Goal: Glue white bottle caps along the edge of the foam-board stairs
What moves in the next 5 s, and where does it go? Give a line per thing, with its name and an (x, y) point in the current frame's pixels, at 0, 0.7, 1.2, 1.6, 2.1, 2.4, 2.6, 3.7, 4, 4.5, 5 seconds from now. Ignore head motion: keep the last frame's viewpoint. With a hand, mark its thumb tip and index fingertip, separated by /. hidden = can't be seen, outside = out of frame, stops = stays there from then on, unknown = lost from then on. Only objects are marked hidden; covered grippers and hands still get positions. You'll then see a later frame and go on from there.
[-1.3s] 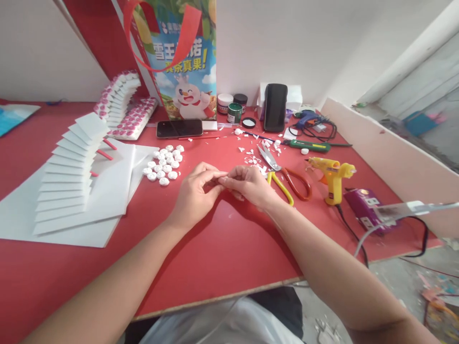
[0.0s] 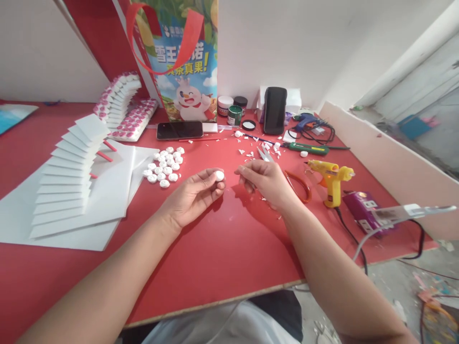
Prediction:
white round cap: (219, 176) (228, 179) (234, 188) (237, 191) (230, 182) (209, 170) (192, 172) stops
left hand: (220, 175)/(220, 174) (231, 183)/(228, 175) (239, 191)/(238, 188) (244, 194)/(240, 192) (232, 181)/(230, 181) (211, 171)/(211, 169) (190, 169)/(197, 169) (215, 226)/(201, 192) (209, 204)/(196, 194) (205, 197)/(189, 199) (258, 208)/(252, 184)
right hand: (237, 166)/(241, 179) (281, 188)/(275, 185) (242, 194)/(237, 195) (247, 194)/(244, 198) (257, 178)/(256, 187) (262, 184)/(264, 187) (264, 176)/(258, 184) (283, 190)/(289, 183) (283, 189)/(288, 178) stops

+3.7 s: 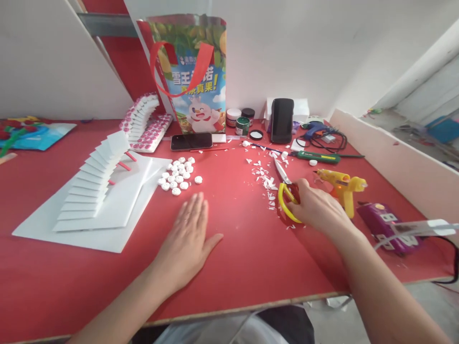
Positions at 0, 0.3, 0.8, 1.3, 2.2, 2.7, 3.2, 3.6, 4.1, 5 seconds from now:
scissors with yellow and red handles: (288, 191) (289, 189) (288, 189) (288, 190) (289, 189) (294, 186) (292, 186) (292, 186) (291, 187) (300, 181)
left hand: (221, 234)/(209, 200) (215, 212)/(204, 202) (212, 205)/(197, 207) (264, 218)/(258, 194) (251, 171)/(234, 158) (256, 164)/(243, 153) (260, 162)/(255, 156) (242, 149)/(229, 144) (240, 152)/(231, 150) (262, 155)/(257, 140)
right hand: (290, 200)/(296, 193) (289, 199)/(295, 188) (290, 199)/(295, 187) (290, 199)/(295, 186) (290, 199)/(294, 185) (291, 196)/(295, 180) (290, 195)/(294, 180) (291, 195)/(293, 182) (291, 197)/(293, 182) (295, 189)/(299, 174)

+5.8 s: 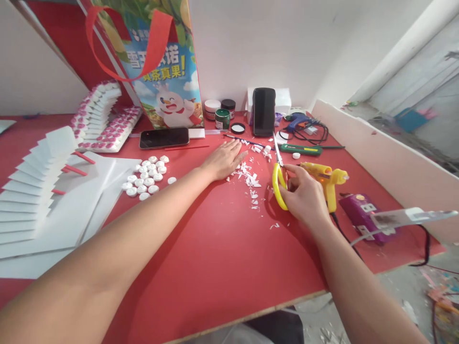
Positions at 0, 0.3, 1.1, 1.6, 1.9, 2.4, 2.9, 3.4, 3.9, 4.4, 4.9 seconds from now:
white round cap: hidden hidden (241, 194) (235, 201) (232, 205) (226, 206) (209, 188) stops
scissors with yellow and red handles: (280, 175) (281, 173) (286, 186) (247, 165) (227, 159) (231, 153) stops
small white foam scraps: (249, 177) (249, 177) (253, 185) (253, 181) stops
left hand: (247, 155)/(241, 144) (252, 151)/(252, 144) (253, 156)/(257, 163) (242, 214)/(249, 193) (235, 207)/(246, 203) (234, 210)/(234, 204) (214, 185)/(212, 185) (216, 187)/(214, 194) (209, 188)/(209, 191) (203, 196)/(211, 189) (208, 196)/(211, 189)
right hand: (276, 186)/(280, 170) (277, 185)/(280, 168) (282, 197)/(282, 181) (252, 173)/(248, 166) (235, 162)/(232, 159) (231, 157)/(234, 152) (218, 193)/(216, 179) (210, 199)/(205, 191) (207, 198)/(199, 185) (209, 193)/(213, 194) (211, 194)/(215, 198)

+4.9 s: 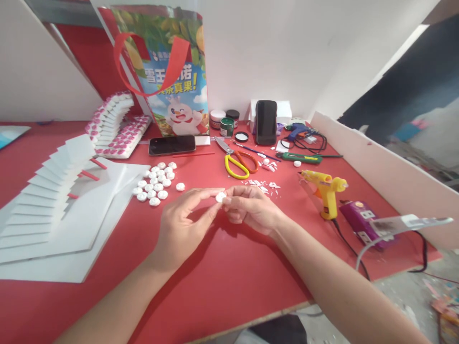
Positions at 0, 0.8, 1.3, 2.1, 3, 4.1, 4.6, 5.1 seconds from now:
white round cap: (221, 197) (174, 192) (170, 189) stops
white round cap: (266, 161) (266, 161) (266, 161) hidden (231, 200) (224, 199) (226, 203) (227, 203)
left hand: (218, 201)/(221, 194) (173, 191)/(175, 194) (171, 186)/(172, 192) (236, 229)/(237, 208) (226, 204)/(233, 197) (225, 201)/(223, 203) (220, 197)/(221, 206) (220, 198)/(218, 205)
right hand: (223, 199)/(225, 203) (230, 184)/(230, 190) (236, 182)/(235, 186) (268, 163)/(260, 160) (236, 200)/(229, 200) (229, 197)/(226, 194) (219, 212)/(226, 203) (219, 215)/(229, 204)

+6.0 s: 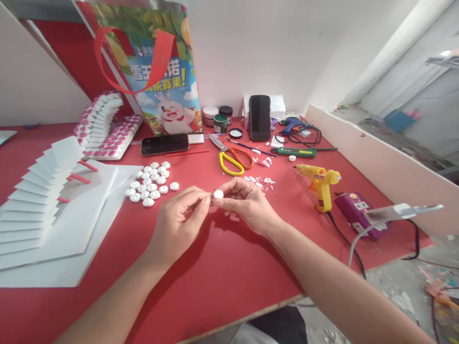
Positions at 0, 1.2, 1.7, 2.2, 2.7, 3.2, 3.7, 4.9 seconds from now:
white round cap: (218, 194) (175, 175) stops
white round cap: (292, 158) (292, 158) (292, 158) (271, 140) (218, 203) (220, 204) (218, 207) (217, 208)
left hand: (209, 198)/(213, 211) (239, 228)/(235, 207) (241, 229)/(237, 202) (235, 220)/(234, 198) (220, 206)/(228, 196) (222, 207)/(222, 201) (222, 205)/(221, 205) (222, 170)/(232, 174)
right hand: (213, 203)/(221, 197) (178, 175)/(183, 176) (289, 157)/(291, 152) (262, 145)/(265, 143) (226, 200)/(220, 196) (223, 207)/(219, 200) (220, 202)/(220, 207) (256, 149)/(261, 141)

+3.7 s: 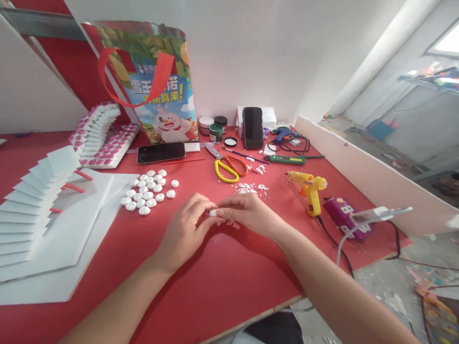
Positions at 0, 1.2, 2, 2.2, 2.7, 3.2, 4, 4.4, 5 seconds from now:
scissors with yellow and red handles: (227, 164) (228, 164) (228, 159) (227, 156) (226, 156) (226, 156) (226, 154) (226, 154) (225, 162)
small white foam scraps: (247, 190) (247, 190) (247, 190) (247, 190) (240, 199) (253, 199) (245, 204) stops
left hand: (218, 211)/(217, 211) (218, 176)/(228, 180) (215, 170)/(225, 172) (216, 168)/(224, 169) (214, 169)/(224, 168) (213, 171)/(222, 169) (213, 168)/(220, 167) (213, 167)/(219, 166) (219, 171)/(225, 173)
right hand: (217, 208)/(216, 213) (250, 156)/(254, 149) (256, 170)/(253, 172) (250, 164)/(250, 167) (237, 189)/(236, 179) (194, 215)/(207, 189) (215, 168)/(222, 181) (216, 177)/(211, 179) (249, 187)/(246, 186)

